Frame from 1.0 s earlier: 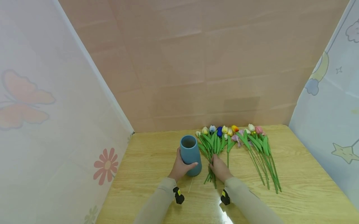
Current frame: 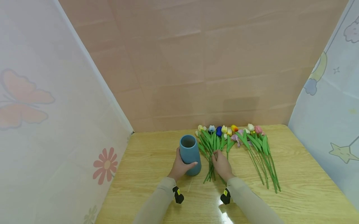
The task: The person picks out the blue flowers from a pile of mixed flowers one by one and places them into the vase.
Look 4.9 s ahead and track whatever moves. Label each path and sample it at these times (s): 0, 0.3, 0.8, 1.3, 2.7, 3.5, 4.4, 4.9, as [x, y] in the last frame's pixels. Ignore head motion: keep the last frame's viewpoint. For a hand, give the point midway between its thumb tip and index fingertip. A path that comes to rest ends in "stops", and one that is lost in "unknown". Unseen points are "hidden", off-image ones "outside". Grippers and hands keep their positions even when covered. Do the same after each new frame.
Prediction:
pale yellow tulip: [211, 147] [211, 143] [222, 134] [247, 139] [251, 146] stops
pale pink tulip: [208, 151] [208, 151] [208, 151] [208, 151] [208, 151] [208, 151] [209, 149] [230, 136]
right hand: [216, 155] [216, 152] [229, 146] [253, 146] [249, 155] [217, 169] [217, 159] [237, 147]

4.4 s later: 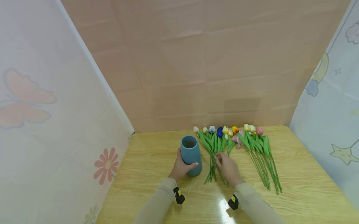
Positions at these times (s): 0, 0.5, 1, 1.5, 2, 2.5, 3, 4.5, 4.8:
pale pink tulip: [210, 149] [231, 136] [250, 139] [258, 142] [258, 145] stops
pale yellow tulip: [219, 149] [219, 149] [219, 149] [219, 149] [219, 149] [219, 149] [219, 149] [231, 147] [236, 143]
right hand: [218, 159] [239, 147] [257, 146] [265, 151] [267, 159] [264, 153] [233, 153] [237, 153] [241, 149]

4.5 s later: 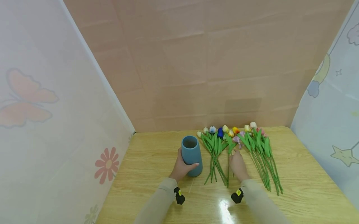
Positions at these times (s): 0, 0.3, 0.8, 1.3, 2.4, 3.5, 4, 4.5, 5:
pale yellow tulip: [231, 147] [237, 144] [252, 140] [256, 147] [252, 150] stops
white tulip: [219, 154] [219, 154] [219, 154] [219, 154] [219, 154] [219, 153] [220, 153] [224, 153] [235, 142]
right hand: [238, 154] [242, 149] [259, 148] [264, 156] [259, 159] [220, 164] [221, 162] [227, 156] [238, 150]

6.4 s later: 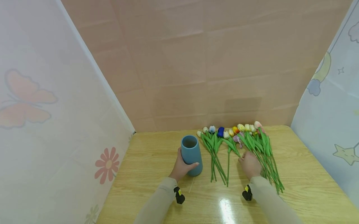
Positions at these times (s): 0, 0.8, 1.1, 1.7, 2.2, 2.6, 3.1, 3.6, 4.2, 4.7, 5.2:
light blue tulip: [214, 149] [214, 149] [214, 148] [217, 148] [229, 141] [246, 147] [247, 150] stops
right hand: [246, 161] [216, 163] [217, 164] [222, 157] [236, 152] [251, 157] [256, 163] [256, 163] [240, 155] [222, 163] [222, 160]

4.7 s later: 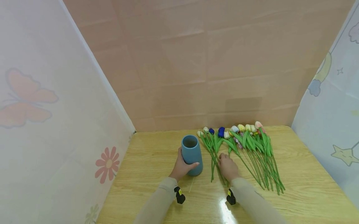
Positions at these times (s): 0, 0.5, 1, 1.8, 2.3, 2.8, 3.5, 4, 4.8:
dark blue tulip: [216, 151] [217, 151] [218, 148] [217, 131] [221, 127] [229, 117] [209, 119] [201, 127] [189, 138]
right hand: [222, 163] [222, 160] [223, 151] [224, 137] [224, 129] [232, 119] [211, 118] [204, 126] [206, 132]

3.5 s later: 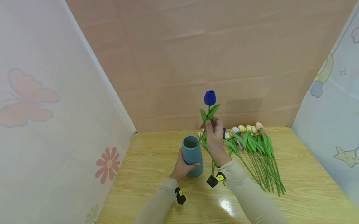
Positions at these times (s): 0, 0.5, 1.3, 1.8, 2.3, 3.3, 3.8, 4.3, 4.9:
dark blue tulip: [209, 120] [201, 128] [189, 139] stops
white tulip: [213, 151] [213, 151] [213, 151] [213, 151] [212, 151] [217, 140] [243, 137] [257, 143] [258, 144]
right hand: [211, 119] [204, 127] [206, 133] [218, 152] [220, 165] [224, 149] [250, 148] [264, 153] [263, 156]

